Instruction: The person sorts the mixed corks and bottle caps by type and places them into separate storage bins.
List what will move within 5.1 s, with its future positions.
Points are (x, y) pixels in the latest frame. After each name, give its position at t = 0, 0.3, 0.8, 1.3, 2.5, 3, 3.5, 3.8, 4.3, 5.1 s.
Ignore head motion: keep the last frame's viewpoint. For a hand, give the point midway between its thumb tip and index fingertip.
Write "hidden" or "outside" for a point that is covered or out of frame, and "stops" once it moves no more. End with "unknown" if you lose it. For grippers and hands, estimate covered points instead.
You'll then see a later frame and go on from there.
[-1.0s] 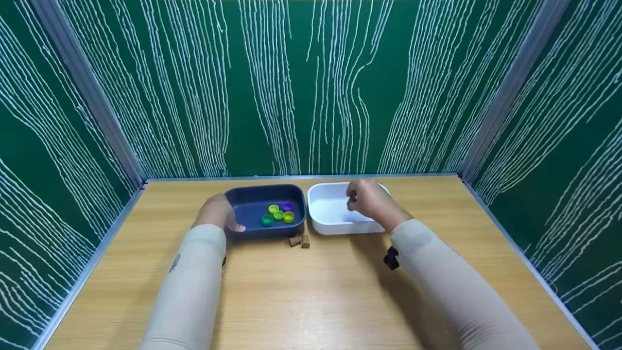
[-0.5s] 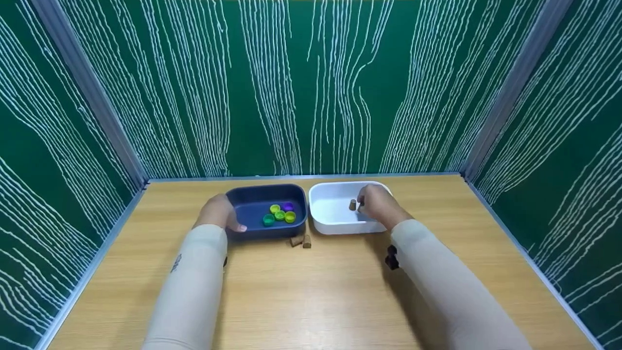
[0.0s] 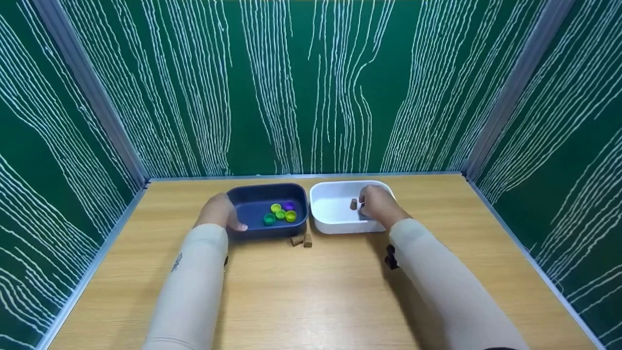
small brown cork: (308, 240) (308, 240) (308, 240) (308, 240) hidden hidden hidden hidden (318, 216) (348, 195)
right hand: (376, 205) (375, 204) (358, 201) (328, 216) (316, 242) (318, 241) (317, 240) (319, 239) (329, 220) (355, 194)

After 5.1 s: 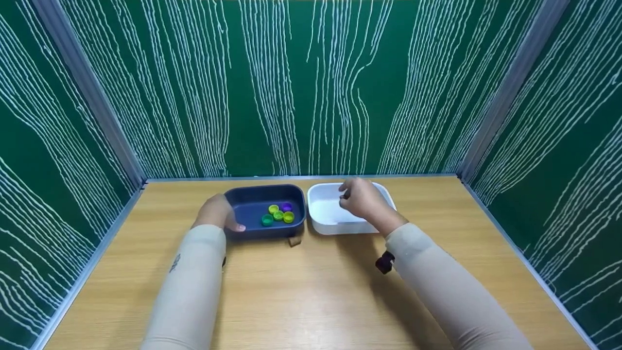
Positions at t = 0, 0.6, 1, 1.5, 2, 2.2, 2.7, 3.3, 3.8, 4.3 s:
small brown cork: (345, 196) (353, 210) stops
right hand: (352, 196) (364, 208) (363, 211) (363, 210) (346, 201) (333, 209) (309, 234) (304, 244) stops

